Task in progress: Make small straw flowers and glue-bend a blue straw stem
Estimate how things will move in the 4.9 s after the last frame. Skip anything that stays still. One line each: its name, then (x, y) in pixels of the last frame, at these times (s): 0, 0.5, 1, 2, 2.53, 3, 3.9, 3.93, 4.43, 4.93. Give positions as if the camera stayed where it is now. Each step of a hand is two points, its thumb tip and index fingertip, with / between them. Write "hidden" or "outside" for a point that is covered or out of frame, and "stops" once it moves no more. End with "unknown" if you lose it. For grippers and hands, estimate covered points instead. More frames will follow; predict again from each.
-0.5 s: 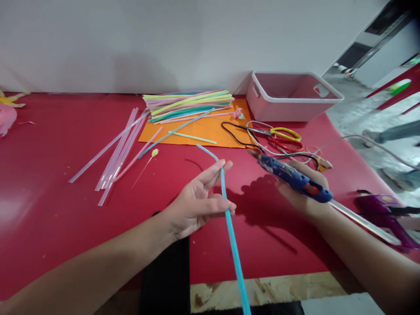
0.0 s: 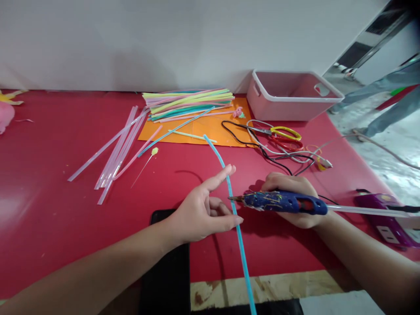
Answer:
bent blue straw: (237, 223) (237, 216) (238, 221) (239, 222) (239, 222) (234, 213) (237, 220) stops
blue hot glue gun: (283, 202) (284, 200) (281, 198) (282, 194) (285, 193) (285, 199) (280, 193) (280, 193) (281, 190) hidden
left hand: (245, 224)/(229, 167) (246, 228)/(233, 167) (247, 232)/(235, 169) (248, 234)/(239, 171) (250, 234)/(233, 171) (242, 221)/(222, 164) (247, 228)/(229, 165) (247, 229)/(229, 166) (249, 233)/(232, 171) (247, 240)/(235, 168)
right hand: (271, 209)/(265, 198) (272, 206)/(267, 201) (267, 204)/(262, 196) (268, 202)/(261, 192) (270, 199)/(264, 191) (273, 207)/(265, 198) (268, 200)/(260, 193) stops

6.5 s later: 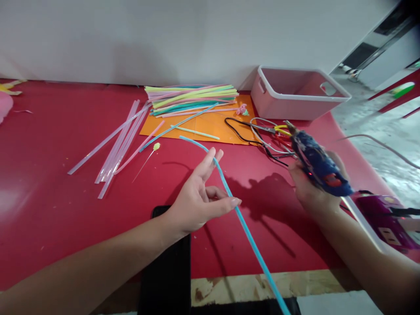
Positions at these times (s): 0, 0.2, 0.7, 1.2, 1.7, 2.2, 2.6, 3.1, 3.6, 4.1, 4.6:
bent blue straw: (241, 219) (240, 217) (240, 217) (246, 228) (245, 241) (228, 198) (223, 188) (227, 193) (228, 189) (225, 187) (221, 174)
blue hot glue gun: (318, 162) (270, 160) (262, 170) (265, 169) (265, 169) (265, 169) (265, 169) (265, 169) (265, 169) (265, 170) (258, 174)
left hand: (241, 204)/(220, 144) (241, 206)/(220, 145) (248, 228)/(232, 149) (222, 289)/(258, 177) (248, 266)/(256, 171) (237, 206)/(215, 150) (231, 188)/(203, 145) (230, 189)/(213, 186) (241, 210)/(222, 197) (235, 188)/(211, 184) (228, 175)/(226, 161)
right hand: (294, 166)/(299, 151) (274, 174)/(273, 159) (279, 172)/(268, 163) (257, 184)/(259, 176) (260, 178)/(247, 177) (248, 202)/(248, 203) (228, 207)/(241, 220) (230, 212)/(245, 226) (235, 224)/(240, 233) (280, 171)/(277, 171) (279, 183)/(261, 168)

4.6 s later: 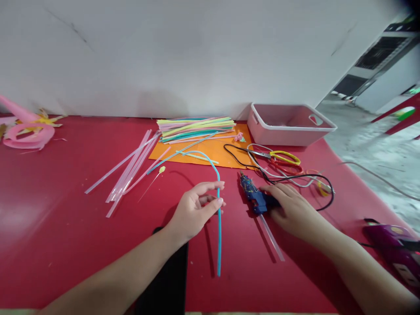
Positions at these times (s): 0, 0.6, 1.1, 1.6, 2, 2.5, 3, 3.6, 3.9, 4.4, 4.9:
bent blue straw: (219, 198) (221, 215) (226, 214) (228, 213) (225, 210) (228, 217) (238, 246) (241, 248) (242, 246) (228, 218) (224, 212)
blue hot glue gun: (257, 198) (294, 202) (291, 205) (288, 208) (284, 201) (255, 198) (247, 193) (247, 193) (247, 193) (255, 199) (305, 210)
left hand: (225, 200)/(224, 186) (226, 206)/(222, 192) (227, 206)/(218, 184) (224, 202)/(216, 180) (222, 201)/(214, 179) (224, 202)/(219, 184) (249, 252)/(247, 234) (250, 264)/(252, 236) (249, 266)/(253, 228) (237, 229)/(229, 193) (233, 225)/(224, 188)
right hand: (279, 209)/(260, 192) (274, 210)/(274, 202) unknown

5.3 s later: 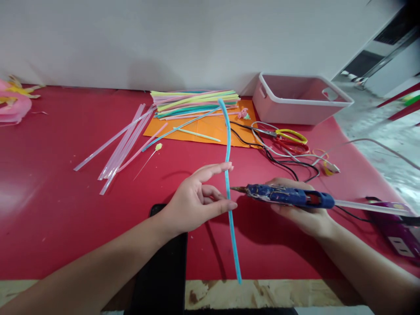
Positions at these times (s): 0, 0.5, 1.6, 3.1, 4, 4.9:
bent blue straw: (228, 191) (229, 190) (231, 203) (230, 206) (228, 205) (225, 203)
blue hot glue gun: (287, 195) (280, 199) (281, 197) (279, 197) (274, 193) (270, 191)
left hand: (238, 207)/(228, 167) (240, 210)/(231, 167) (241, 216)/(233, 169) (241, 215)/(233, 169) (239, 209)/(229, 169) (237, 207)/(227, 166)
right hand: (267, 202)/(266, 202) (266, 208)/(262, 206) (268, 204)/(263, 205) (266, 204)/(261, 202) (261, 202)/(263, 202) (259, 199)/(257, 202)

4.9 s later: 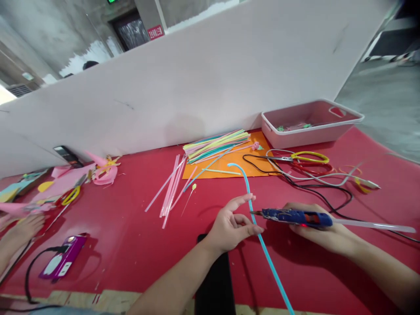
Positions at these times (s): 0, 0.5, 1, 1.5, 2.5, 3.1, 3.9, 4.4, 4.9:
bent blue straw: (257, 229) (258, 231) (258, 233) (261, 237) (260, 229) stops
blue hot glue gun: (294, 216) (294, 216) (294, 218) (299, 218) (308, 232) (306, 231) (306, 230) stops
left hand: (266, 232)/(253, 196) (266, 231)/(253, 197) (266, 232)/(252, 198) (268, 236)/(256, 199) (271, 238)/(254, 201) (269, 238)/(255, 201) (270, 241)/(256, 204) (271, 243)/(259, 205) (270, 243)/(260, 204)
right hand: (288, 224)/(290, 227) (287, 225)/(287, 223) (289, 226)/(289, 224) (290, 224)/(289, 223) (298, 237)/(292, 234) (297, 235)/(290, 232) (294, 232)/(290, 231) stops

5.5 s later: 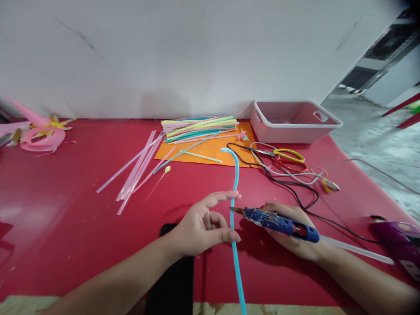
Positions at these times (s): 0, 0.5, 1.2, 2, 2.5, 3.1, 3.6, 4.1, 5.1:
left hand: (243, 239)/(236, 196) (242, 238)/(237, 195) (242, 239)/(235, 194) (239, 231)/(236, 194) (238, 232)/(233, 192) (242, 234)/(232, 192) (243, 238)/(234, 194) (243, 241)/(235, 194) (243, 244)/(237, 196)

